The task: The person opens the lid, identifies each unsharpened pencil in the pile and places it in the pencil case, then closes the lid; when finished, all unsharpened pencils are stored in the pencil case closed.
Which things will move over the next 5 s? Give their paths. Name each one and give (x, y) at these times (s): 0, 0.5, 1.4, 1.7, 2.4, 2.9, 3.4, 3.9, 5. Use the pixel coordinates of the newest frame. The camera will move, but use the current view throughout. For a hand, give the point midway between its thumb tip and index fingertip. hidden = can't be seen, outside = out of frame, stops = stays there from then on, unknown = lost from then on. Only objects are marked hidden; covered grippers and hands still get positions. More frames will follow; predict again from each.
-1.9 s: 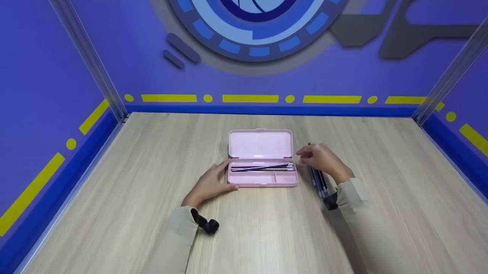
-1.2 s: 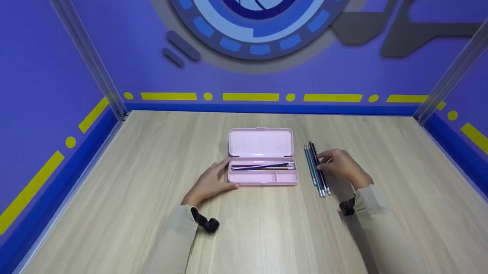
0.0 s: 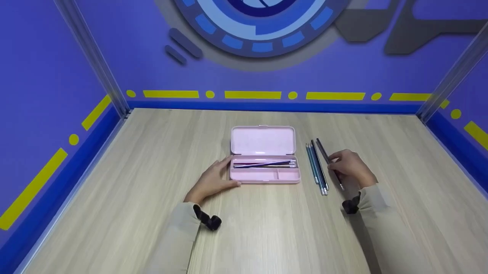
dark unsharpened pencil: (330, 164) (325, 157) (292, 146) (280, 149) (266, 160) (265, 160) (265, 160) (265, 160) hidden
right hand: (331, 166) (328, 159) (299, 151) (288, 154) (276, 160) (291, 156) (294, 158) (296, 158) (316, 162)

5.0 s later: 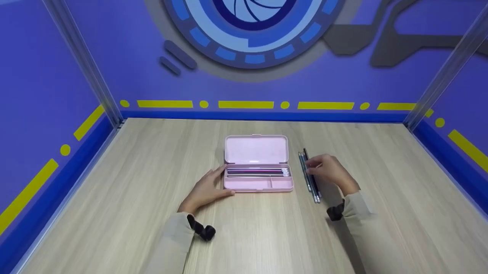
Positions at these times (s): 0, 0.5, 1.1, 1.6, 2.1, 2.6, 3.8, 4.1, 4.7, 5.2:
dark unsharpened pencil: (312, 174) (312, 173) (317, 173) (318, 172) (313, 164) (294, 155) (257, 170) (257, 171) hidden hidden
right hand: (308, 170) (316, 174) (319, 176) (320, 175) (317, 167) (300, 160) (267, 170) (274, 165) (287, 142) (285, 140)

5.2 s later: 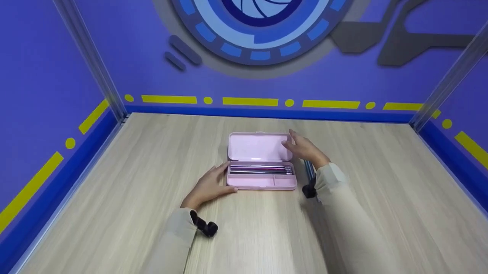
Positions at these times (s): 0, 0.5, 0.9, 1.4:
pink pencil case with hinged lid: (262, 161) (262, 161) (261, 163) (261, 172)
right hand: (288, 139) (290, 138) (292, 143) (287, 165)

